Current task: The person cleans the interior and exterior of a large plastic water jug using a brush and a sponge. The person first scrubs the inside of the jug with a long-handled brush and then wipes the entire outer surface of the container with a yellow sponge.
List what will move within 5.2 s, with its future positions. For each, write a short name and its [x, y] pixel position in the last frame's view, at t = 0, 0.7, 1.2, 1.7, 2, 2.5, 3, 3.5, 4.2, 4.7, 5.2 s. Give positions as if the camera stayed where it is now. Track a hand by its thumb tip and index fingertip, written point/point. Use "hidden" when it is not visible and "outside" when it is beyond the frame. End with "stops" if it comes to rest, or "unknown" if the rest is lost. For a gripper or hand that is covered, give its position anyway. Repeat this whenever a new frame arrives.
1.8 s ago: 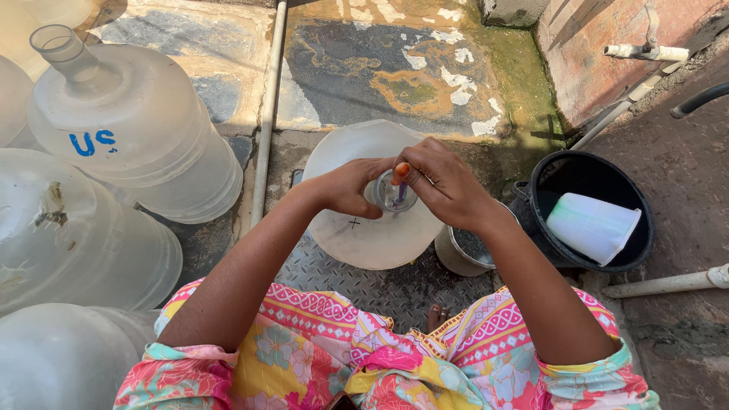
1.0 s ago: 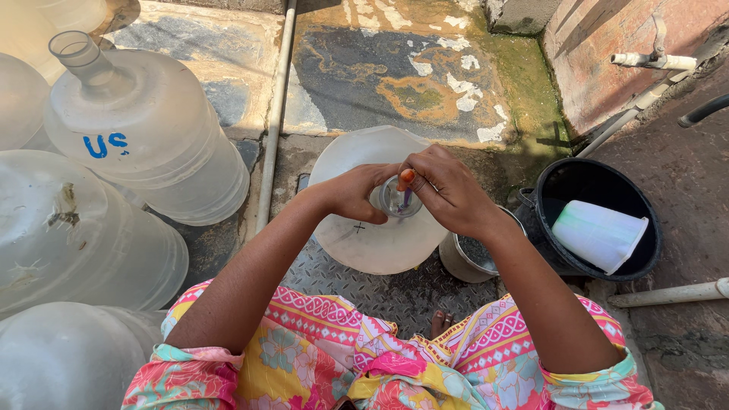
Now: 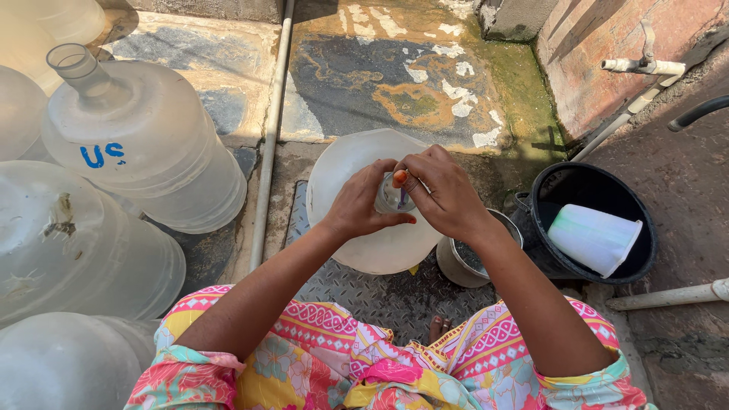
large translucent plastic water jug: [375, 202] [364, 203] [361, 206] [361, 206] [365, 207] [364, 205] [365, 208] [361, 205] stops
purple and teal toothbrush: [402, 195] [390, 198] [388, 197] [392, 196] [395, 195] [392, 198] [395, 192] [389, 192] [387, 192] [385, 197] [385, 199]
left hand: [412, 220]/[397, 162] [391, 225]/[401, 169] [387, 227]/[399, 171] [388, 226]/[396, 175] [389, 229]/[407, 159] [391, 231]/[409, 169] [392, 242]/[410, 180] [380, 236]/[399, 185] [383, 229]/[397, 185] [380, 235]/[395, 193] [379, 236]/[392, 195]
right hand: [404, 178]/[403, 178] [386, 190]/[390, 191] [387, 181]/[394, 183] [392, 177]/[398, 178] [392, 175]/[399, 177] [392, 180]/[395, 180] [396, 173]/[399, 174] [391, 176]/[393, 176] [387, 178]/[390, 181] [384, 181]/[394, 180] [383, 185]/[392, 182]

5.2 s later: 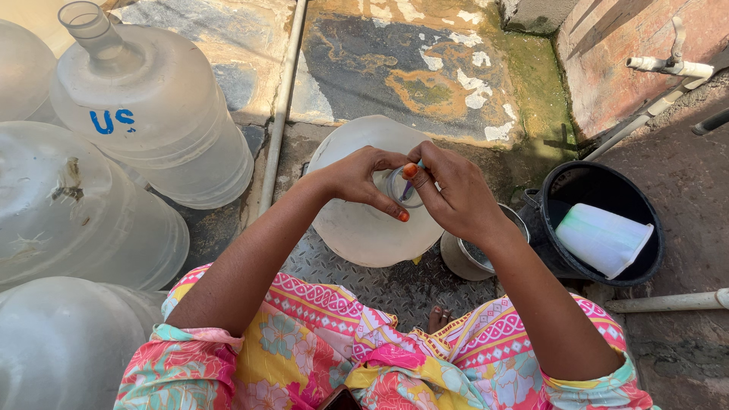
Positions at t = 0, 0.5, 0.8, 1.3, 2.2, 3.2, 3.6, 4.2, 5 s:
purple and teal toothbrush: [409, 184] [410, 184] [410, 183] [410, 183] [410, 185] [464, 176] [414, 169] [411, 172] [464, 150]
left hand: [397, 222]/[412, 182] [400, 220]/[417, 179] [399, 220]/[415, 179] [399, 220]/[415, 180] [399, 221]/[415, 180] [401, 222]/[419, 176] [399, 217]/[417, 177] [357, 191]/[414, 144] [366, 208]/[420, 138]
right hand: [409, 170]/[417, 167] [413, 173]/[418, 165] [416, 171]/[418, 164] [413, 171]/[418, 167] [414, 171]/[417, 167] [499, 147]/[485, 155] [423, 151]/[422, 151] [417, 156]/[419, 157] [505, 105]/[494, 113]

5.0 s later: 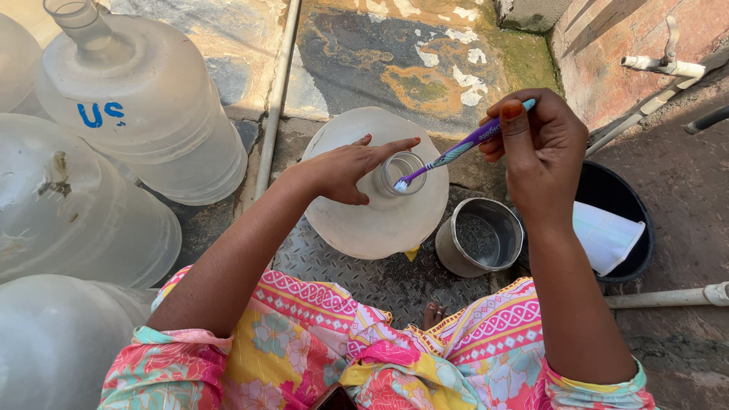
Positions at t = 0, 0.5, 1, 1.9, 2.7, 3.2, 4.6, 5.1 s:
large translucent plastic water jug: [376, 183] [372, 179] [375, 178] [387, 184] [377, 182] [382, 181] [366, 132] [370, 107]
purple and teal toothbrush: [461, 148] [435, 146] [425, 147] [415, 168] [414, 168] [419, 167] [472, 224] [472, 224]
left hand: [361, 206]/[417, 137] [374, 202]/[410, 138] [387, 209]/[410, 134] [389, 218]/[422, 143] [376, 213]/[405, 150] [410, 211]/[414, 152] [381, 138]/[383, 93] [369, 126]/[367, 85]
right hand: [503, 104]/[491, 112] [468, 117]/[461, 121] [445, 120]/[441, 123] [427, 142]/[426, 144] [420, 141]/[424, 148] [428, 137]/[430, 149] [414, 218]/[413, 210] [387, 201]/[390, 195]

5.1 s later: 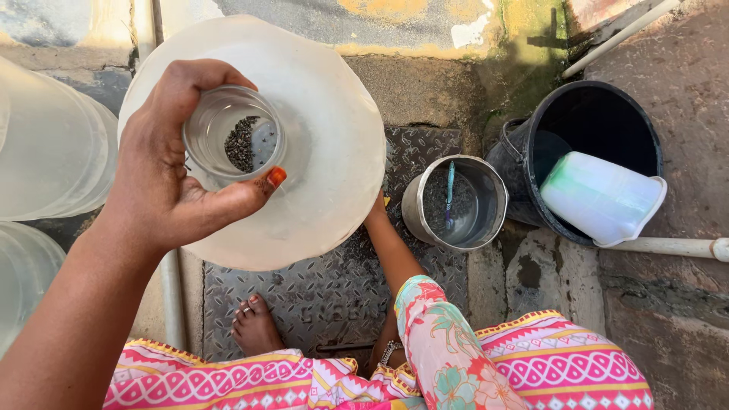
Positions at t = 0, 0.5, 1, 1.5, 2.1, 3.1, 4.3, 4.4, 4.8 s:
large translucent plastic water jug: [256, 142] [230, 157] [216, 166] [228, 163] [224, 266] [189, 273] [201, 213] [200, 216] [186, 225]
yellow sponge: [386, 200] [386, 200] [364, 215] [377, 143] [448, 85] [267, 130] [224, 185] [240, 159] [335, 125]
left hand: [264, 183]/[238, 95] [229, 150]/[196, 77] [220, 147]/[221, 115] [236, 150]/[211, 103] [274, 256]/[240, 148] [138, 219]/[97, 191] [67, 151]/[30, 129] [84, 156]/[45, 132] [77, 164]/[39, 136]
right hand: [340, 180]/[344, 169] [458, 154]/[455, 153] [360, 215]/[362, 206] [369, 153]/[374, 154] [468, 143]/[491, 93] [192, 330]/[202, 221] [197, 383]/[192, 244] [177, 375]/[213, 221] [314, 249]/[327, 149]

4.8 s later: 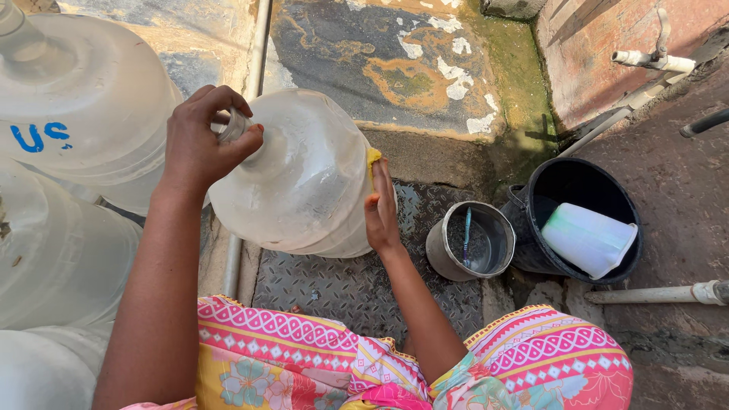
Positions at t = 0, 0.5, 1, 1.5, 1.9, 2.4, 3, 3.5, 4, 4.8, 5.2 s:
large translucent plastic water jug: [296, 174] [286, 171] [291, 172] [287, 174] [284, 179] [307, 182] [305, 182] [314, 179] [317, 176] [308, 177] [318, 169]
yellow sponge: [374, 161] [377, 173] [340, 158] [388, 169] [383, 163] [397, 169] [413, 177] [347, 158] [409, 166] [411, 221] [356, 163]
left hand: [258, 129]/[244, 115] [212, 134]/[198, 126] [206, 132]/[188, 125] [193, 134]/[181, 132] [199, 136]/[184, 135] [208, 132]/[191, 136] [207, 133]/[185, 134] [202, 121]/[174, 130] [218, 131]/[199, 131] [197, 134]/[181, 136] [219, 127]/[200, 125]
right hand: [368, 196]/[377, 150] [377, 189]/[382, 166] [349, 211]/[348, 165] [403, 174]/[389, 163] [390, 172]/[385, 158] [439, 194]/[404, 195] [403, 184]/[413, 171] [348, 213]/[358, 166] [416, 180]/[410, 160] [448, 210]/[407, 198] [371, 202]/[359, 168]

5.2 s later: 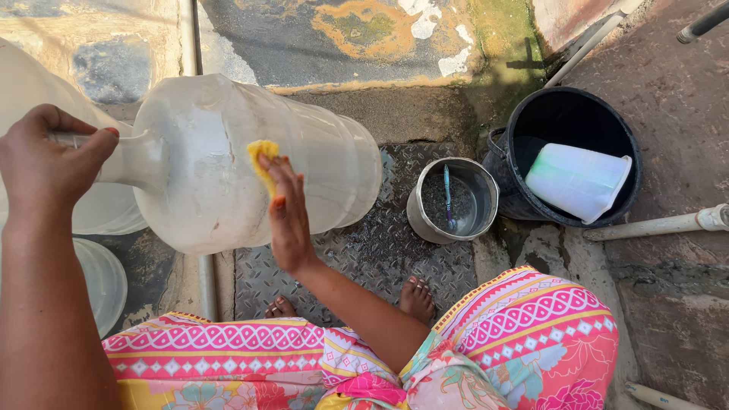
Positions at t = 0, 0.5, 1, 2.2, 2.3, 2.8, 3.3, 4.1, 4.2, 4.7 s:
large translucent plastic water jug: [247, 165] [243, 181] [224, 192] [230, 179] [235, 175] [244, 171] [247, 172] [244, 165] [240, 167] [250, 176]
yellow sponge: [263, 159] [294, 144] [233, 136] [234, 197] [284, 179] [258, 163] [385, 174] [312, 150] [360, 152] hidden
left hand: [108, 142]/[85, 144] [132, 158]/[103, 149] [140, 158]/[117, 150] [113, 152]/[95, 150] [111, 154]/[93, 153] [117, 147]/[93, 153] [110, 155]/[89, 159] stops
right hand: [285, 202]/[274, 162] [293, 179]/[301, 137] [227, 139]/[236, 104] [231, 266]/[243, 195] [267, 232]/[289, 177] [268, 239]/[266, 170] [410, 166]/[376, 163] [302, 194]/[316, 152] [348, 170]/[363, 146] [409, 174]/[375, 175]

